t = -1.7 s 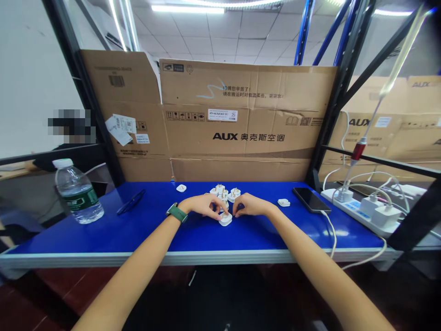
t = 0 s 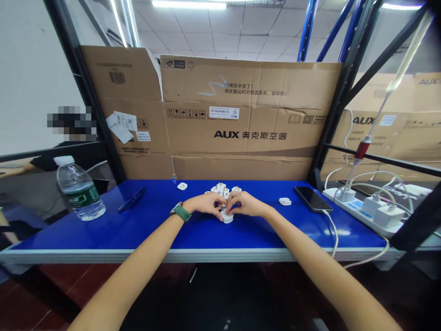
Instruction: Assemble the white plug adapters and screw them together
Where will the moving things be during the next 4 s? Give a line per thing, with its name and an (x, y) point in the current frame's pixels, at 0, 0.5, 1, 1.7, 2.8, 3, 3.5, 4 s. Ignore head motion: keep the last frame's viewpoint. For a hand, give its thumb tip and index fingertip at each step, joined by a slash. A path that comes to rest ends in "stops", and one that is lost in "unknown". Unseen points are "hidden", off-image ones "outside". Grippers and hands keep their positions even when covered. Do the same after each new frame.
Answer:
right hand: (228, 215)/(226, 215) (228, 215)/(226, 215) (228, 215)/(226, 214) (230, 214)/(227, 214) (233, 214)/(227, 215) (231, 215)/(228, 215) (231, 215)/(228, 215) (237, 212)/(228, 214)

